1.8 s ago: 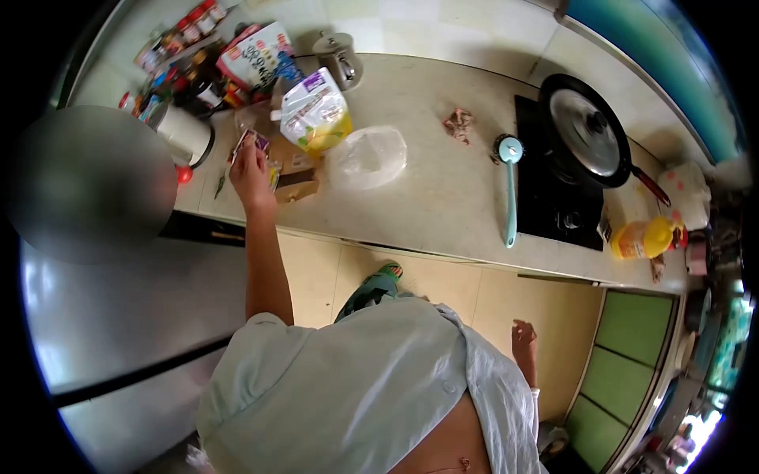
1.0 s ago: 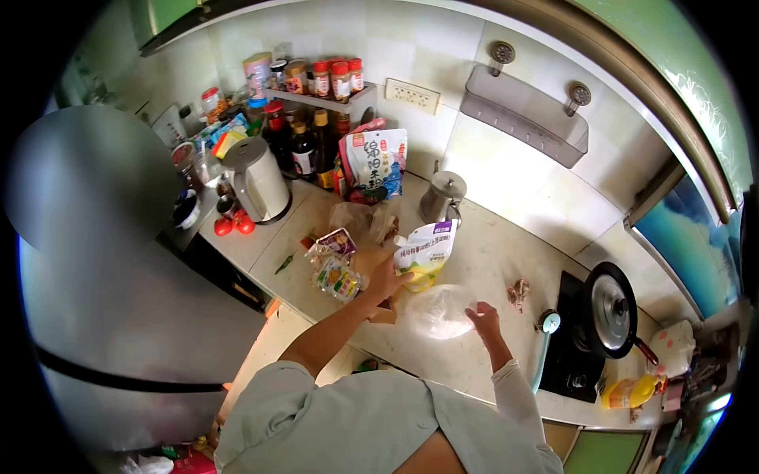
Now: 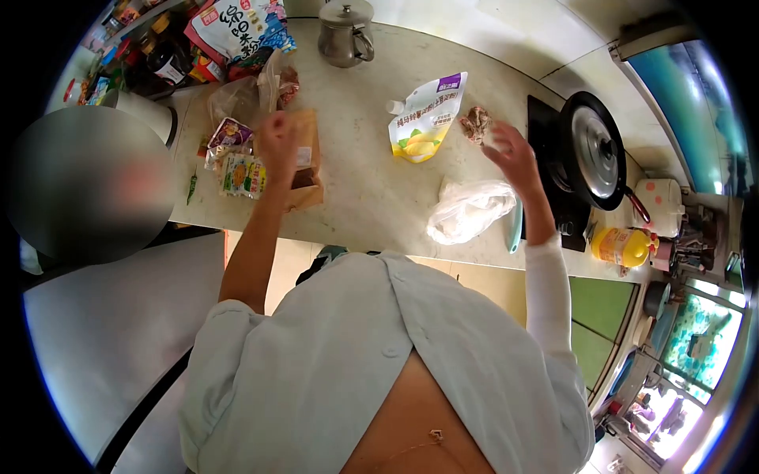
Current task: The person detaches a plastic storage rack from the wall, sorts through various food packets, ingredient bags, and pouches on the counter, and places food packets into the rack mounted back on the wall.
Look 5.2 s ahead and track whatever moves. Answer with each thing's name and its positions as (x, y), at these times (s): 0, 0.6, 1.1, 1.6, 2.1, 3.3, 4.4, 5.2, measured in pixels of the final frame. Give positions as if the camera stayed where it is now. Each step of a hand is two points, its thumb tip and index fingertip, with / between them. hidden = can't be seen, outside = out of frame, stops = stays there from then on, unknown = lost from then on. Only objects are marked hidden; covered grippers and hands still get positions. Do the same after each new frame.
white and yellow spouted pouch: (426, 118) (454, 66) (480, 49) stops
clear bag of red chili powder: (280, 83) (281, 84) (291, 77) (374, 93) (402, 76) (384, 140) (389, 181) (389, 181)
clear zip bag of dried chilies: (234, 102) (234, 102) (234, 102) (234, 102) (234, 102) (234, 102) (324, 110) (261, 87)
left hand: (299, 125)/(283, 115) (280, 82)/(264, 64) (275, 71)/(281, 72) (333, 55)/(362, 59) (359, 79)/(378, 83) (344, 95)/(348, 110) (311, 85)/(312, 76) (207, 26)/(215, 23)
right hand: (484, 150)/(496, 125) (470, 75)/(469, 72) (459, 89)/(469, 76) (381, 80)/(382, 79) (452, 65)/(449, 64) (401, 123)/(389, 124) (355, 128)/(364, 86) (264, 87)/(266, 91)

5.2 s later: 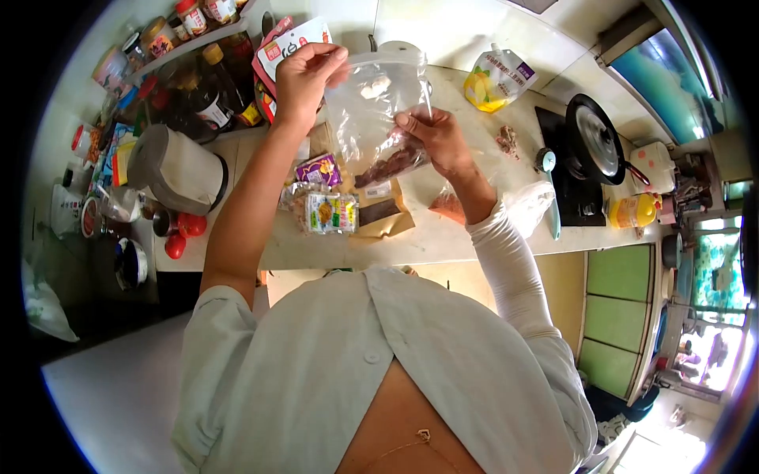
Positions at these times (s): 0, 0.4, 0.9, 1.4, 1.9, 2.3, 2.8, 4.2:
clear zip bag of dried chilies: (377, 120) (401, 89) (392, 77) (422, 90) (417, 95) (424, 111) (427, 97) outside
left hand: (342, 51)/(342, 51) (375, 107)/(372, 92) (377, 105)/(380, 106) (399, 137)/(397, 119) (416, 64)/(411, 22) (442, 79)/(430, 72) (402, 58)/(395, 55) (267, 44)/(272, 50)
right hand: (401, 118)/(397, 122) (420, 97)/(413, 102) (429, 124)/(422, 125) (482, 77)/(474, 67) (459, 71)/(455, 70) (455, 75)/(450, 75) (477, 68)/(471, 73) outside

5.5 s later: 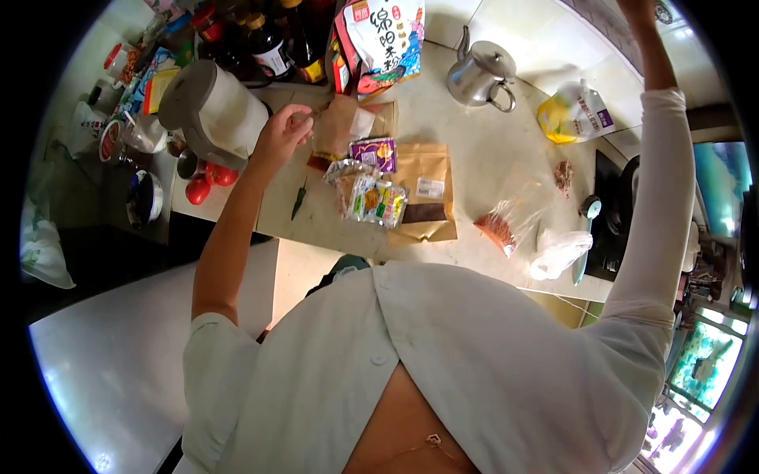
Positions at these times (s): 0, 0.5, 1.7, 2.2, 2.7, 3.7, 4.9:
brown pouch with clear front: (355, 123) (358, 116) (404, 116) (435, 106) (450, 106) (471, 102) (485, 100)
green and yellow food packet: (377, 201) (377, 201) (377, 201) (377, 201) (377, 201) (381, 198) (461, 142)
left hand: (311, 121)/(312, 113) (335, 123)/(330, 127) (395, 97)/(400, 94) (418, 144)/(419, 127) (437, 137)/(434, 131) (361, 201)/(345, 188) (443, 139)/(441, 120)
right hand: outside (441, 140)/(437, 136) (448, 118)/(441, 109) (487, 111)/(480, 101) (458, 148)/(464, 137) (470, 135)/(485, 132) (485, 152)/(482, 133)

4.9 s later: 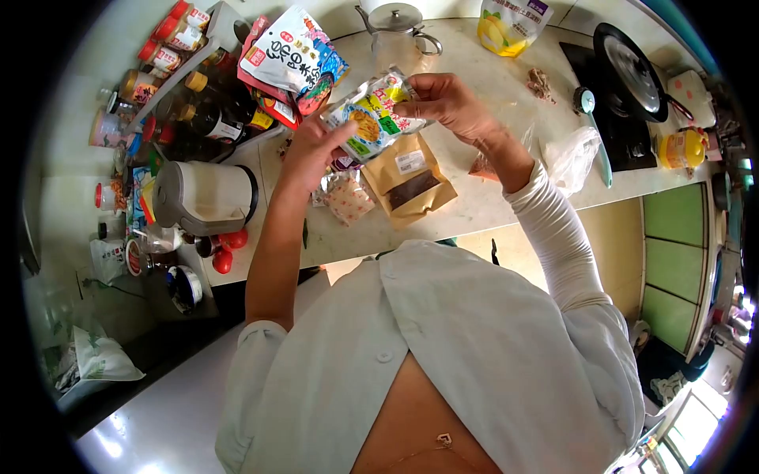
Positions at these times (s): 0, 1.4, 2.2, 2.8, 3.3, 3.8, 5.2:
green and yellow food packet: (374, 115) hidden outside hidden outside hidden outside
clear packet with pinkish beige contents: (349, 198) (349, 198) (349, 198) (349, 198) (349, 198) (349, 198) (378, 21)
silver foil packet: (325, 190) (325, 190) (325, 190) (325, 190) (325, 190) (325, 190) (332, 216)
left hand: (354, 123)/(352, 107) (331, 111)/(334, 107) unknown

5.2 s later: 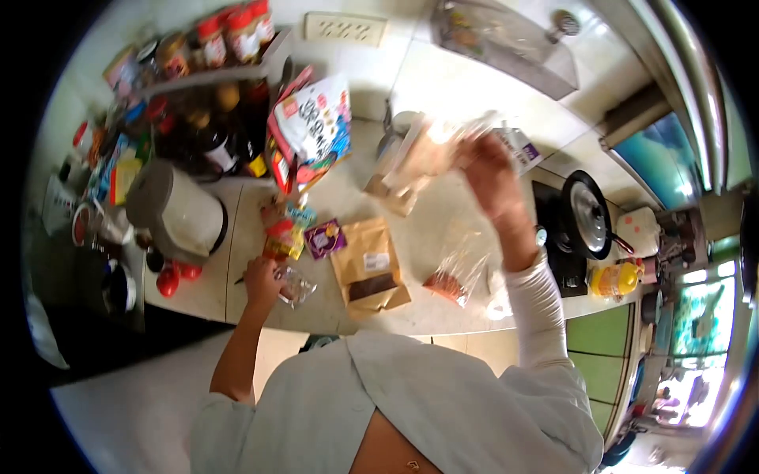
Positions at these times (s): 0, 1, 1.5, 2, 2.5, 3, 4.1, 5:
clear packet with pinkish beige contents: (429, 149) (531, 26) (468, 18) hidden hidden hidden (466, 18) (466, 18)
silver foil packet: (294, 287) (302, 266) (296, 234) (351, 179) (381, 135) (380, 122) (520, 34) outside
left hand: (282, 278)/(274, 266) (292, 263)/(291, 254) (281, 232)/(281, 226) (340, 155)/(343, 151) (374, 156)/(371, 153) (396, 145)/(390, 135) (351, 211)/(357, 203) (330, 219)/(335, 213)
right hand: (468, 143)/(465, 140) (544, 21)/(540, 19) (482, 17)/(497, 15) (383, 168)/(372, 143) (384, 159)/(374, 144) (406, 156)/(413, 146) (534, 45)/(536, 47) outside/(520, 4)

